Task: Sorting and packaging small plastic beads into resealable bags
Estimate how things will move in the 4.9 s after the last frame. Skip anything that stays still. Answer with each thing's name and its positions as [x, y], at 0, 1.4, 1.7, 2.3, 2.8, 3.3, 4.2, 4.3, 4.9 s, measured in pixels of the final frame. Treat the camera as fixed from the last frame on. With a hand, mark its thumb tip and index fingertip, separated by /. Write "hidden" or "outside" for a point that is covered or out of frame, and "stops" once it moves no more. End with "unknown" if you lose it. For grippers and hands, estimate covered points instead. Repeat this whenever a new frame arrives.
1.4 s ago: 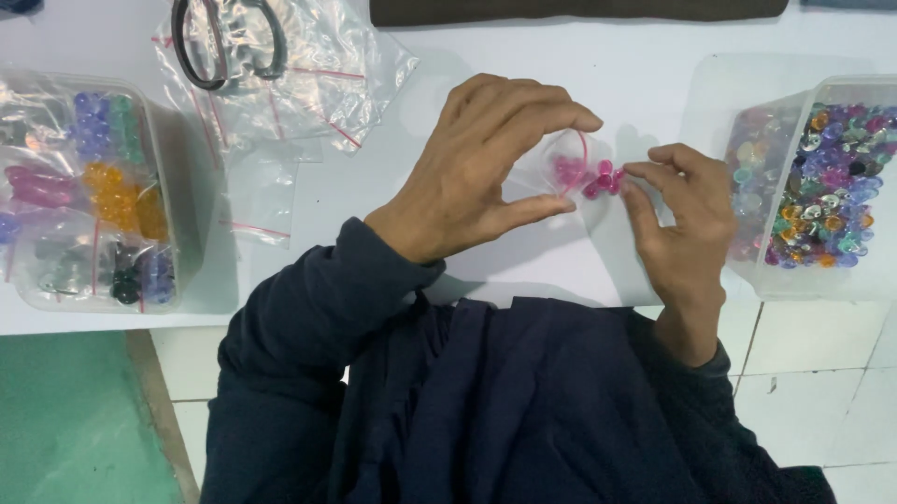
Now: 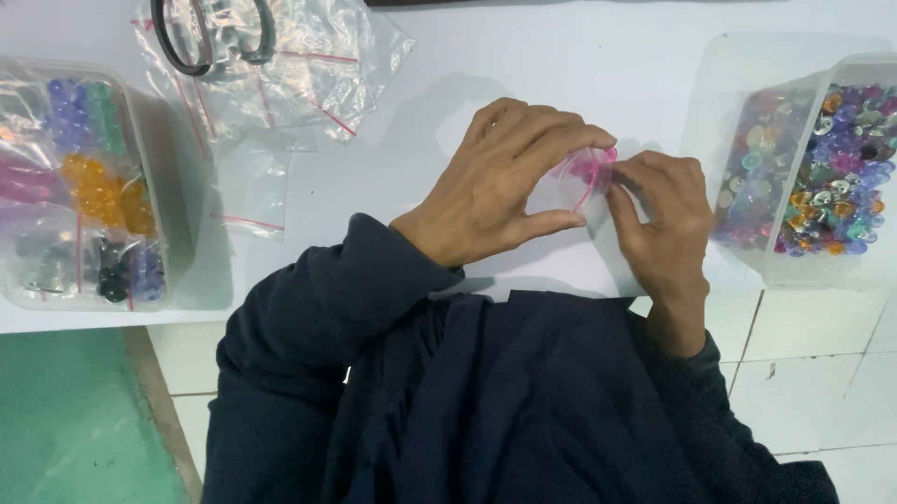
small clear zip bag with red seal: [582, 175] [578, 191] [567, 164] [566, 175] [566, 173] [567, 161] [559, 154] [564, 156] [572, 168]
left hand: [595, 222]/[603, 146] [579, 231]/[601, 152] [587, 207]/[596, 128] [579, 209]/[592, 140] [579, 208]/[588, 142] [593, 194]/[591, 119] [588, 184]/[575, 104] [594, 188]/[578, 109] [593, 199]/[607, 117]
right hand: [616, 178]/[616, 166] [601, 186]/[605, 178] [613, 152]/[621, 128] [602, 179]/[611, 164] [595, 166]/[599, 152] [590, 179]/[604, 161] [589, 159]/[591, 136] [588, 159]/[591, 142] [617, 173]/[623, 156]

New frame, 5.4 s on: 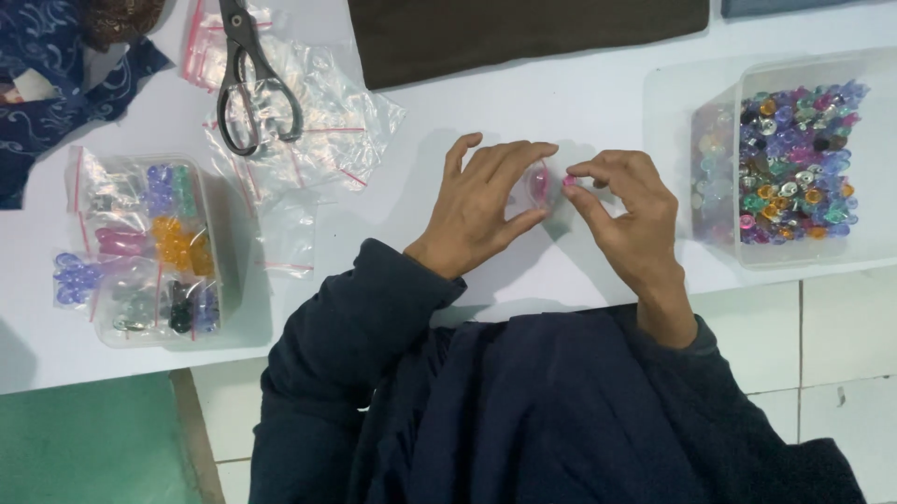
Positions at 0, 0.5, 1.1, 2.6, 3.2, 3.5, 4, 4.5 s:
small clear zip bag with red seal: [537, 182] [503, 162] [515, 176] [509, 167] [518, 164] [553, 153] [574, 145] [565, 136]
left hand: [548, 211]/[552, 145] [537, 186]/[519, 116] [545, 205]/[532, 132] [537, 189]/[521, 114] [553, 183]/[521, 105] [541, 147]/[541, 149] [562, 177]/[559, 161] [558, 165]/[554, 150]
right hand: [567, 186]/[571, 170] [549, 174]/[540, 172] [556, 178]/[556, 154] [550, 160]/[555, 144] [545, 155]/[553, 144] [579, 134]/[603, 74] [586, 127]/[579, 120] [554, 156]/[561, 134]

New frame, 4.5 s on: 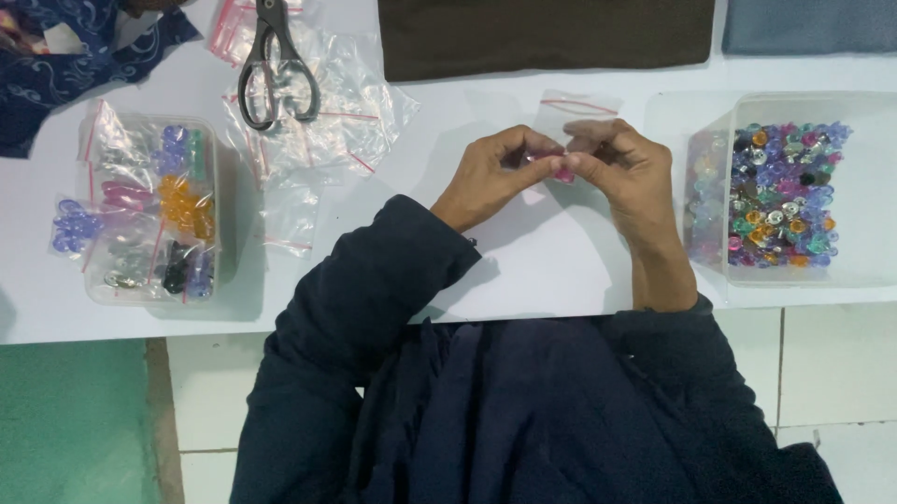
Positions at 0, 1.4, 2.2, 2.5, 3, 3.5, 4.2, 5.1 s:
small clear zip bag with red seal: [572, 140] [578, 137] [572, 149] [571, 140] [561, 159] [559, 157] [563, 163] [549, 170]
left hand: [563, 165]/[560, 153] [567, 157]/[563, 144] [559, 164]/[553, 161] [554, 155]/[550, 157] [556, 171]/[549, 170] [555, 180]/[547, 176] [557, 180]/[552, 182] [546, 161]/[545, 151]
right hand: [560, 157]/[569, 137] [570, 152]/[575, 148] [560, 151]/[564, 153] [559, 150]/[563, 152] [558, 155]/[559, 151] [559, 156]/[564, 155] [583, 144]/[583, 143] [556, 162]/[563, 161]

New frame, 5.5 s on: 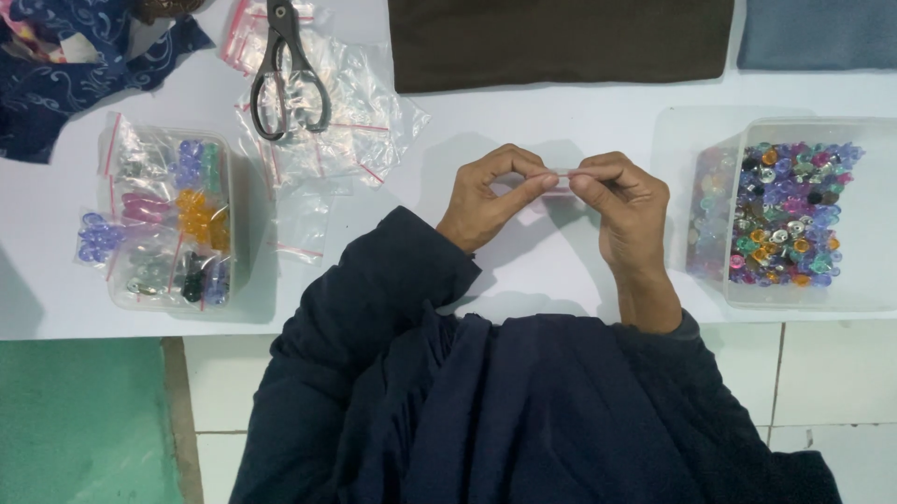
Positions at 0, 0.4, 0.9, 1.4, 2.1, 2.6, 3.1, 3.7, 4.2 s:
small clear zip bag with red seal: [558, 186] [553, 190] [545, 190] [535, 199] [490, 223] [299, 302] [112, 254] [96, 239] [71, 229]
left hand: [553, 184]/[551, 180] [550, 183]/[551, 179] [555, 194]/[557, 185] [537, 176]/[539, 171] [449, 209]/[446, 218] [231, 315]/[229, 328] [86, 290]/[87, 307] [175, 276]/[129, 270] [196, 271]/[138, 259]
right hand: [574, 176]/[577, 171] [576, 179]/[578, 177] [573, 178]/[573, 176] [515, 227]/[522, 220] [508, 232]/[502, 222] [349, 297]/[330, 275] [162, 213]/[124, 187] [83, 228]/[53, 240] [79, 155]/[61, 157]

